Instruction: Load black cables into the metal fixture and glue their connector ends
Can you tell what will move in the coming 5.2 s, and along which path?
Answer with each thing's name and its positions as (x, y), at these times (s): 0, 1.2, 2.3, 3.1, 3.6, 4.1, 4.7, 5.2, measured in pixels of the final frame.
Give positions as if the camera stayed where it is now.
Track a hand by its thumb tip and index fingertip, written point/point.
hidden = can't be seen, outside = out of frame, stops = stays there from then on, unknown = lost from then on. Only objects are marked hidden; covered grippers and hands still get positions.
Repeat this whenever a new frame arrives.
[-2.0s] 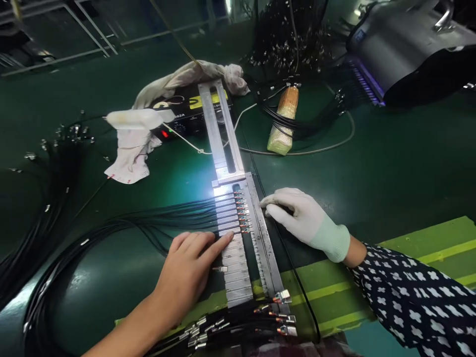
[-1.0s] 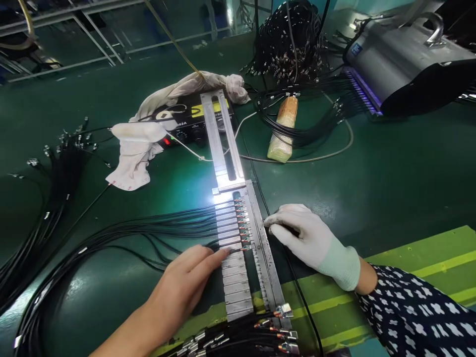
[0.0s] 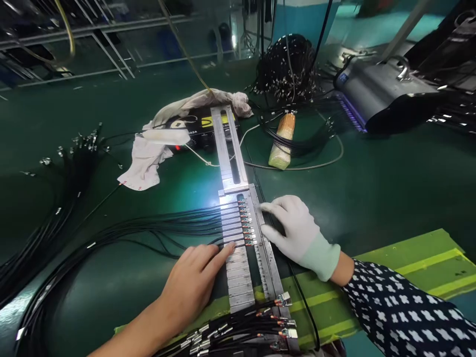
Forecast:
bundle of black cables: (33, 317) (33, 317) hidden hidden (49, 302) (53, 278) stops
black cable with metal connector: (227, 247) (224, 228) stops
black cable with metal connector: hidden hidden hidden hidden hidden (204, 240) (219, 231) (224, 230)
left hand: (214, 266)/(233, 247) (229, 257)/(239, 242) unknown
right hand: (263, 225)/(260, 209) (257, 209)/(250, 200) (260, 213)/(256, 206) (255, 212)/(247, 202) (266, 206)/(261, 199) (267, 207)/(260, 203) (267, 207)/(260, 199) (266, 208)/(260, 199)

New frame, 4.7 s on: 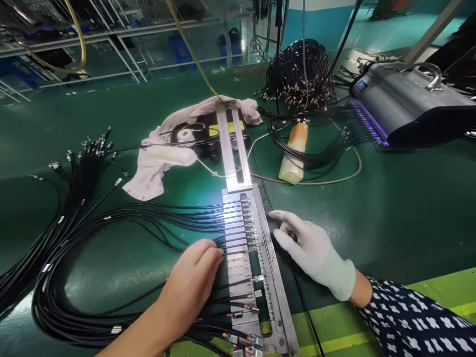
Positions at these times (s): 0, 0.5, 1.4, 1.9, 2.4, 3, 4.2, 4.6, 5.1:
black cable with metal connector: (225, 254) (228, 255) (226, 257) (225, 250) stops
left hand: (219, 260)/(223, 261) (219, 258)/(234, 253) (214, 264)/(232, 257) (216, 261)/(230, 251) (211, 266)/(228, 252) (211, 264)/(232, 252) (240, 257)/(247, 248) (251, 241)/(253, 240) (240, 256)/(254, 248)

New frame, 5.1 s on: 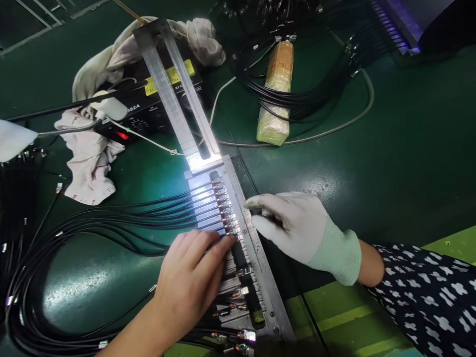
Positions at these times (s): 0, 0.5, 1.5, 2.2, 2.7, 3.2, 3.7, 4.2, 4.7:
black cable with metal connector: hidden hidden (220, 282) (220, 282) (209, 286) (208, 256) stops
black cable with metal connector: hidden hidden hidden hidden hidden (217, 300) (217, 300) (208, 305) (208, 266)
left hand: (218, 254)/(233, 240) (213, 259)/(231, 242) (214, 265)/(235, 251) (222, 256)/(235, 244) (200, 299)/(210, 294) (189, 275)/(209, 261) (188, 279)/(211, 259) (204, 310)/(210, 307) (191, 285)/(211, 268)
right hand: (254, 214)/(247, 207) (254, 214)/(247, 207) (258, 220)/(249, 215) (258, 221)/(249, 213) (262, 225)/(251, 219) (259, 221)/(250, 216) (262, 242)/(251, 235) (267, 249)/(258, 246) (265, 246)/(258, 245)

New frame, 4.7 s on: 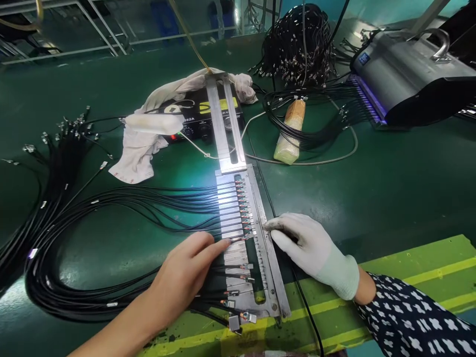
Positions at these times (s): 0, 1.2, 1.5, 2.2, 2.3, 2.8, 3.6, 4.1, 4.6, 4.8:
black cable with metal connector: (225, 267) (222, 267) (223, 256) (227, 252) (228, 251) (226, 253) hidden hidden hidden hidden
black cable with metal connector: hidden hidden hidden hidden (228, 281) (225, 272) (231, 256) (229, 257) stops
left hand: (210, 255)/(228, 243) (210, 271)/(222, 267) (212, 264)/(220, 263) (209, 266)/(230, 251) (209, 268)/(231, 252) (209, 280)/(223, 276) (205, 272)/(235, 257) (207, 276)/(233, 260) (227, 276)/(247, 257) (214, 283)/(231, 272)
right hand: (273, 232)/(267, 231) (275, 235)/(268, 234) (275, 234)/(266, 231) (273, 231)/(267, 231) (273, 230)/(267, 230) (278, 241)/(271, 242) (276, 238)/(270, 240) (276, 237)/(271, 240) (277, 236)/(269, 237) (281, 242)/(272, 242)

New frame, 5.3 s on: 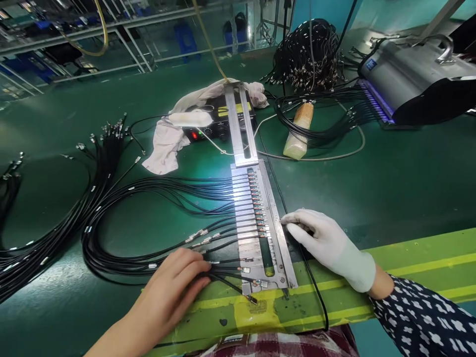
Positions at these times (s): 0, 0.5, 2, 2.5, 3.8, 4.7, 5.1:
black cable with metal connector: (210, 266) (205, 255) (237, 246) (233, 243) (233, 243) hidden hidden
black cable with metal connector: hidden hidden hidden (223, 267) (223, 241) (223, 241) hidden
black cable with metal connector: hidden hidden hidden (228, 276) (207, 268) (201, 247) (235, 249)
left hand: (204, 274)/(214, 268) (198, 262)/(203, 255) (221, 258)/(245, 245) (220, 272)/(223, 274) (203, 276)/(205, 268) (175, 258)/(179, 247) (227, 258)/(246, 250)
right hand: (290, 225)/(283, 226) (290, 224)/(283, 225) (295, 240)/(275, 240) (296, 245)/(277, 240) (291, 239)/(278, 239) stops

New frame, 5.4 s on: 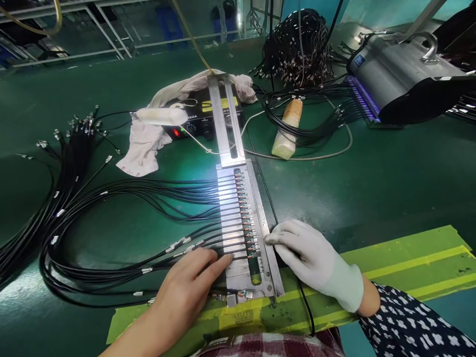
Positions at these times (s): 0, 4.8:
black cable with metal connector: (219, 260) (212, 269)
left hand: (210, 269)/(232, 258) (189, 310)/(202, 288)

